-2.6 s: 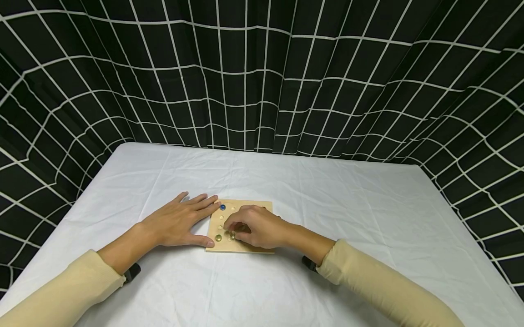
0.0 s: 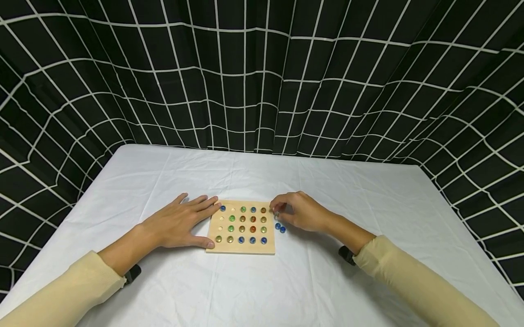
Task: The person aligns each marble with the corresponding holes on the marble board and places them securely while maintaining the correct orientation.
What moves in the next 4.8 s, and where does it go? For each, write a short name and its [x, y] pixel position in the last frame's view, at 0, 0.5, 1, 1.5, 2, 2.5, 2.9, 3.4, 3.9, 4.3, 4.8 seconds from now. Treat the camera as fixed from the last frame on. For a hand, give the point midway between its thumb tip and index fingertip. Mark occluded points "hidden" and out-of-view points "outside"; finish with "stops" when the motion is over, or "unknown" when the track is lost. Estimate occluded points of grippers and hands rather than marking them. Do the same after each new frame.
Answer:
dark amber glass marble: [277, 216] [270, 208] [254, 206] [242, 205] [233, 207] stops
right hand: [279, 214] [274, 205] [256, 203] [244, 202] [235, 206] [234, 206] [251, 204] [276, 214] [279, 221] stops

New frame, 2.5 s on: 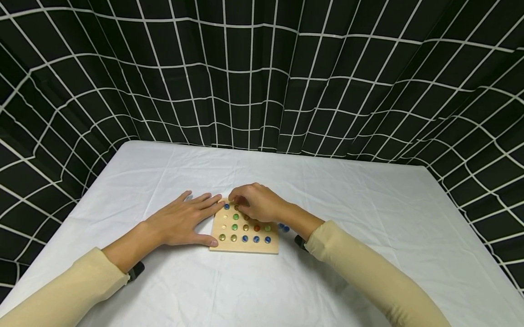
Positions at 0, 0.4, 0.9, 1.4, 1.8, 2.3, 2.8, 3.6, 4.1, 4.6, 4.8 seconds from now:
blue glass marble: [282, 225] [282, 225] [282, 225] [282, 225] [282, 225] [282, 225] [277, 220] [248, 219] [235, 220] [226, 224] [225, 226]
right hand: [238, 205] [256, 203] [281, 214] [284, 221] [283, 223] [283, 224] [279, 220] [250, 218] [238, 221] [228, 225] [227, 225]

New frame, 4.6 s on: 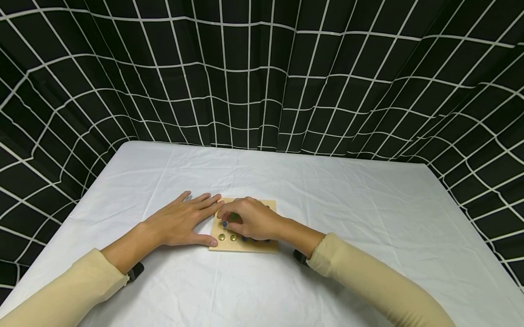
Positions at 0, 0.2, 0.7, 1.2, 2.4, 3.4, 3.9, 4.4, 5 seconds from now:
blue glass marble: [225, 223] [224, 225] [212, 232] hidden hidden hidden hidden hidden hidden
blue glass marble: hidden hidden hidden hidden [284, 228] [261, 214] [234, 218] [223, 223] [223, 225]
right hand: [227, 224] [226, 224] [225, 223] [231, 218] [286, 227] [263, 216] [235, 219] [225, 224] [225, 226]

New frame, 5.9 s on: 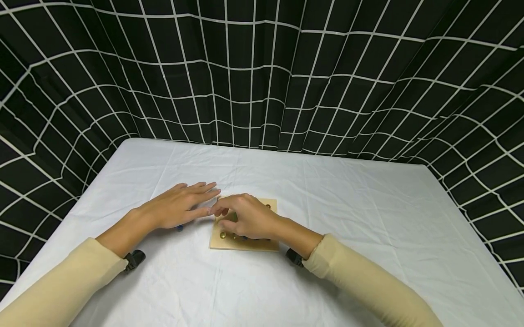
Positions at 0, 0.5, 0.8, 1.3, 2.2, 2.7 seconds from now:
blue glass marble: [180, 228] [180, 228] [180, 228] [180, 228] [192, 217] [220, 208]
left hand: [221, 201] [205, 190] unknown
right hand: [220, 221] [199, 227] [189, 229] [181, 231] [194, 219] [220, 210]

